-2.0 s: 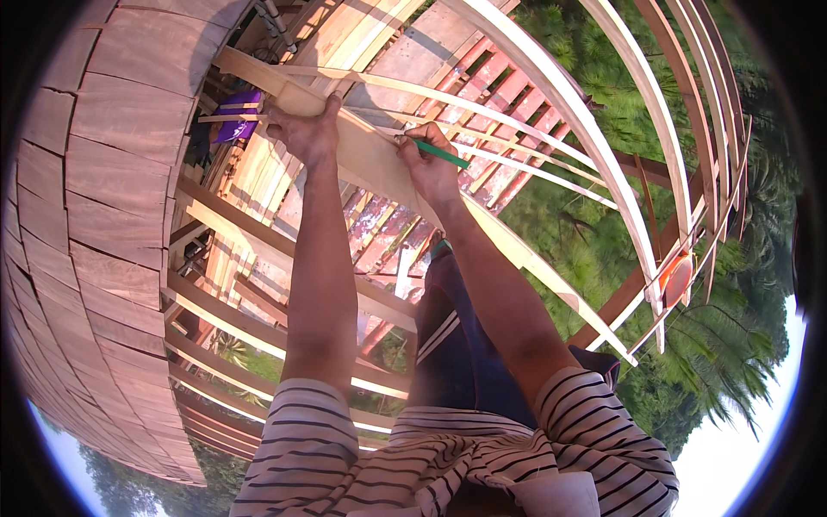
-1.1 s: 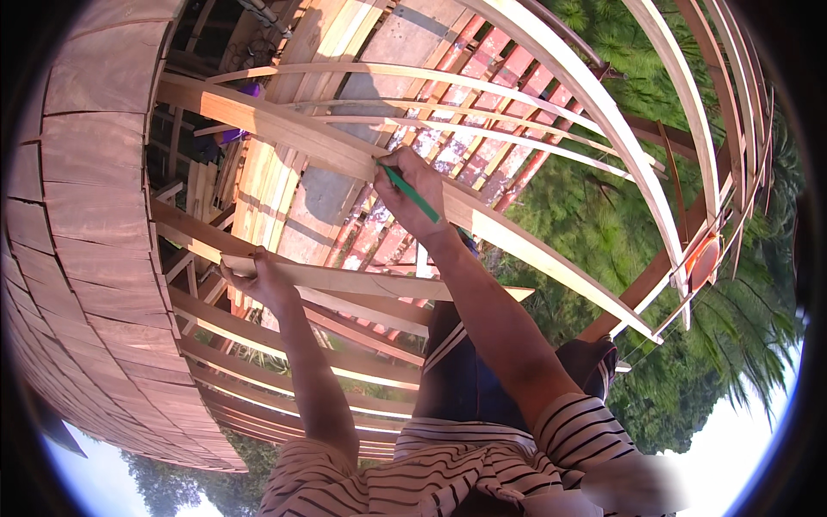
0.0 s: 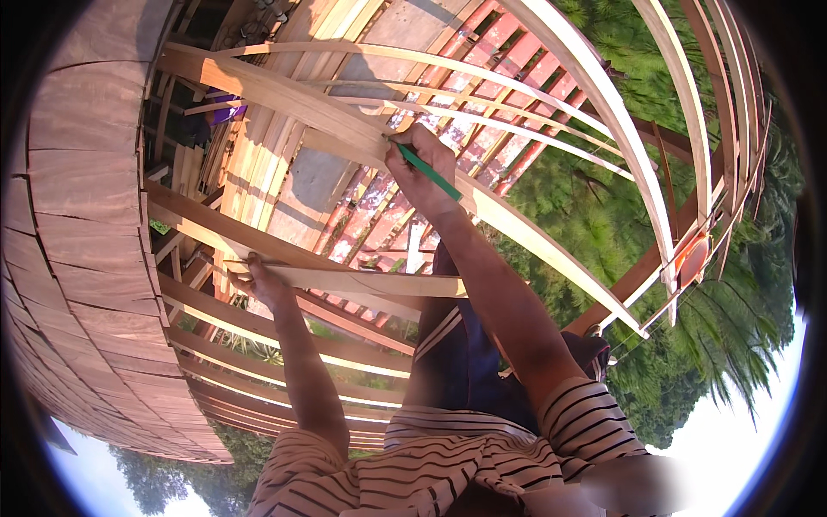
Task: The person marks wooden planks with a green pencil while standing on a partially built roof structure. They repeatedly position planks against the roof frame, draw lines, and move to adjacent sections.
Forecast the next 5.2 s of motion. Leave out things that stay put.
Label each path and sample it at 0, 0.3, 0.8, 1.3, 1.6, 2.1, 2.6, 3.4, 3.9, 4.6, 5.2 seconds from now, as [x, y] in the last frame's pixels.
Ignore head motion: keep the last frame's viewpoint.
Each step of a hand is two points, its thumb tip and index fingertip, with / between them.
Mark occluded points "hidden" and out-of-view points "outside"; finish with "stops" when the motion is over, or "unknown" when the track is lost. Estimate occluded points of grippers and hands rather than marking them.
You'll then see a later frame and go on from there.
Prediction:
curved pale wooden plank: [362, 282] [366, 275] [368, 256] [419, 223] [430, 189] [426, 180] [420, 179] [427, 201] [420, 191] [411, 182] [406, 179]
green pencil: [428, 171] [420, 170] [465, 191] [580, 313] [554, 286] [536, 276] [539, 279] [512, 293] [514, 290] [523, 284] [531, 283]
left hand: [252, 254]/[230, 269] [250, 252]/[229, 268] [250, 244]/[222, 262] [316, 150]/[253, 153] [304, 108]/[243, 114] [311, 101]/[249, 109] [306, 98]/[240, 108] [273, 92]/[216, 105] [277, 83]/[219, 94] [297, 87]/[239, 94] [303, 90]/[248, 95]
right hand: [391, 150]/[397, 145] [386, 153]/[393, 147] [433, 182]/[431, 189] [582, 292]/[576, 282] [554, 267]/[554, 255] [534, 258]/[544, 245] [537, 262]/[549, 250] [514, 276]/[526, 265] [515, 271]/[529, 261] [522, 263]/[530, 253] [528, 266]/[534, 254]

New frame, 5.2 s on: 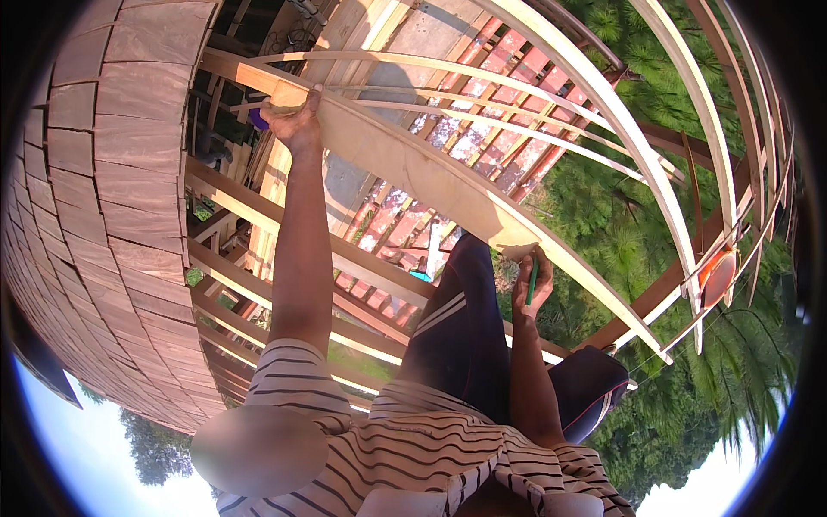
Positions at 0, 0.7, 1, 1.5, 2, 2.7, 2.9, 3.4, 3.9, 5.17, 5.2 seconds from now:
curved pale wooden plank: [407, 164] [423, 174] [420, 175] [396, 153] [387, 145] [385, 211] [374, 255] [341, 135] [286, 186] [213, 240] [216, 235]
green pencil: [532, 278] [516, 280] [522, 280] [414, 176] [403, 166] [648, 402] [647, 408] [644, 421] hidden hidden hidden
left hand: [323, 87]/[280, 90] [320, 84]/[270, 92] [317, 85]/[270, 93] [333, 83]/[275, 93] [335, 81]/[278, 96] [288, 140]/[232, 150] [223, 199]/[190, 214] [155, 117]/[137, 141] [175, 93]/[151, 107] [176, 130]/[134, 101] [182, 125]/[138, 97]
right hand: [529, 260]/[537, 249] [521, 258]/[533, 249] [527, 259]/[539, 249] [396, 167]/[399, 156] [388, 151]/[390, 147] [652, 385]/[647, 375] [656, 414]/[650, 412] [662, 419]/[659, 411] [606, 451]/[601, 445] [622, 280]/[611, 279] [625, 277]/[615, 276]

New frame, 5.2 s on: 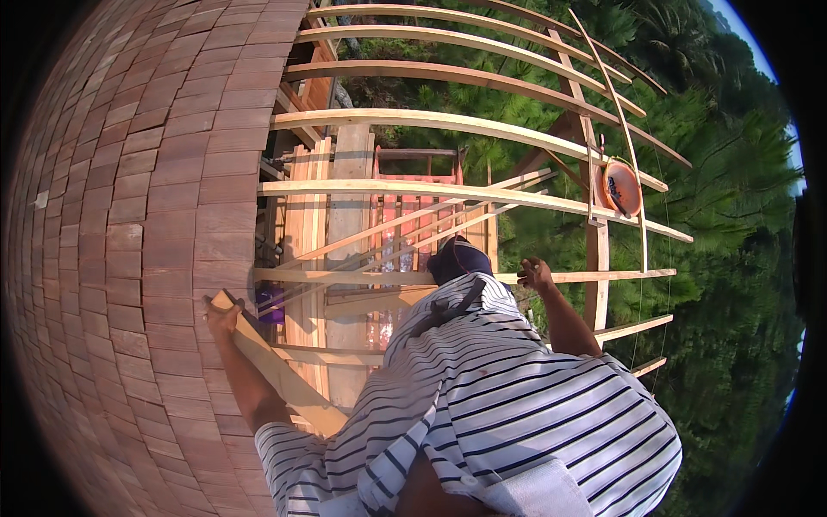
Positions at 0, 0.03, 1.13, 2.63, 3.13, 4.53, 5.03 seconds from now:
curved pale wooden plank: [278, 371] [279, 366] [285, 384] [248, 258] [246, 217] [333, 49] [486, 19]
green pencil: hidden hidden hidden hidden hidden [499, 71] [466, 6]
left hand: [240, 307]/[205, 295] [243, 303]/[207, 292] [245, 320]/[227, 311] [240, 215]/[208, 209] [248, 176]/[217, 164] [308, 31]/[281, 9] outside
right hand: [522, 256]/[520, 263] [522, 253]/[521, 259] [515, 167]/[519, 174] [461, 176]/[462, 184] [463, 108]/[471, 123] [486, 63]/[493, 69] [463, 7]/[471, 2]

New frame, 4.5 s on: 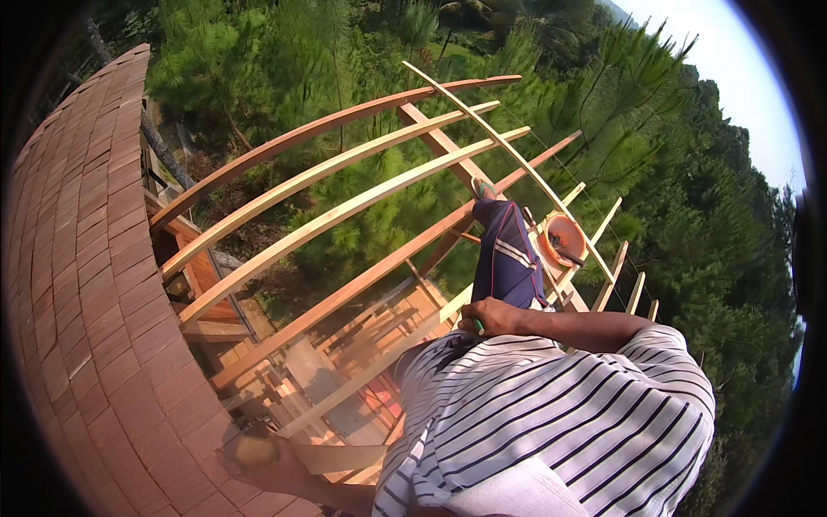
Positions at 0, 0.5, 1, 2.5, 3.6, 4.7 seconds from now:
curved pale wooden plank: [329, 459] [395, 224] [403, 142] [373, 153] [387, 148] [396, 142]
green pencil: [477, 326] [373, 234] [407, 135] [382, 135] [378, 144] [384, 141]
left hand: [263, 440]/[214, 452] [276, 240]/[244, 270] [378, 270]/[364, 289] [371, 281]/[372, 289] [354, 283]/[348, 296] [431, 164]/[420, 168]
right hand: [460, 326]/[464, 319] [370, 237]/[371, 217] [396, 135]/[406, 138] [374, 140]/[378, 142] [377, 148]/[385, 147] [380, 145]/[382, 142]

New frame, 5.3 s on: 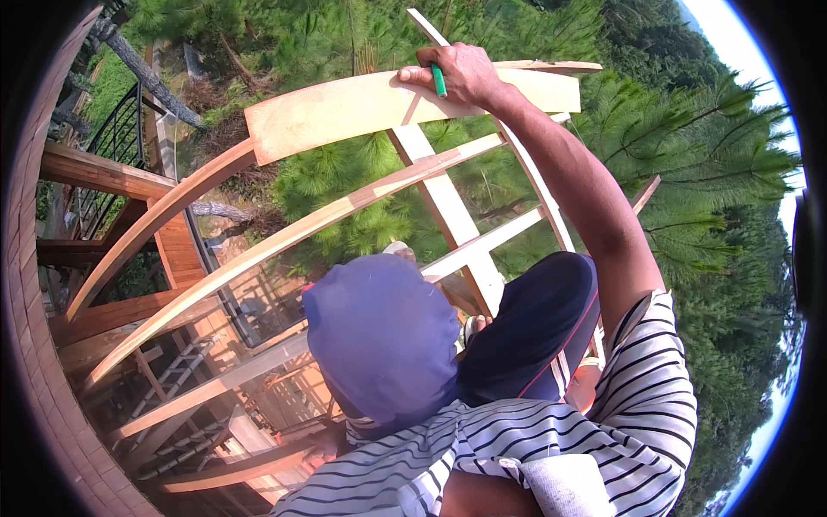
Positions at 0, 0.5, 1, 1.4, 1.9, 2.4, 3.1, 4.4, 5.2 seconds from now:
curved pale wooden plank: [413, 100] outside [476, 78] [491, 120] [483, 105] [486, 104] [500, 85] [505, 84] [475, 89]
green pencil: [438, 79] [459, 69] [474, 62] [474, 122] [477, 101] [478, 98] [496, 100] hidden [539, 115]
left hand: [411, 285]/[414, 280] [427, 248]/[437, 247] [341, 274]/[346, 273] [295, 322]/[294, 325] [296, 139]/[285, 130] [421, 132]/[414, 138] [457, 101]/[456, 104] [468, 96]/[465, 102] [378, 89]/[378, 94]
right hand: [398, 81]/[434, 80] outside [452, 70]/[482, 66] [458, 125]/[474, 122] [468, 110]/[475, 100] [465, 105]/[475, 97] [489, 88]/[491, 95] [500, 89]/[509, 95] [524, 94]/[519, 98]

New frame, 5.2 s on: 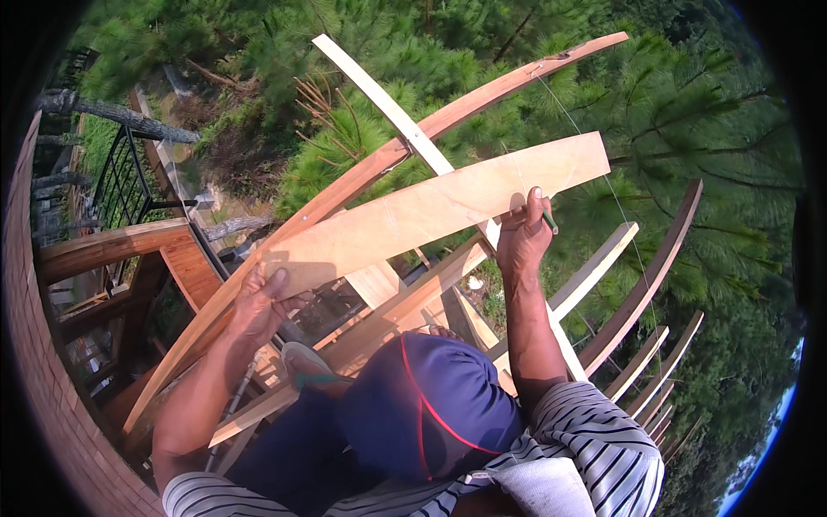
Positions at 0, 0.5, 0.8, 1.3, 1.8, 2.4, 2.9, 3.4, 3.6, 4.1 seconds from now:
curved pale wooden plank: [437, 207] [315, 238] [322, 235] [322, 238] [326, 236] [306, 247] [282, 266] [293, 265] [292, 268] [291, 290]
green pencil: [549, 220] [440, 169] [450, 171] [458, 164] [483, 152] [248, 147] [204, 273] [208, 279] [208, 289] [253, 247]
left hand: [285, 271]/[293, 256] [222, 325]/[226, 315] [228, 313]/[236, 307] [234, 312]/[239, 311] [242, 302]/[247, 300] [244, 297]/[249, 295] [243, 294]/[246, 290] [244, 295]/[247, 291] [245, 296]/[248, 293] [223, 352]/[225, 345]
right hand: [525, 186]/[519, 178] [440, 167]/[459, 155] [444, 159]/[459, 158] [448, 152]/[460, 149] [468, 145]/[474, 147] [229, 173]/[252, 178] [220, 296]/[221, 281] [223, 301]/[221, 293] [222, 303]/[220, 294] [248, 260]/[246, 257]

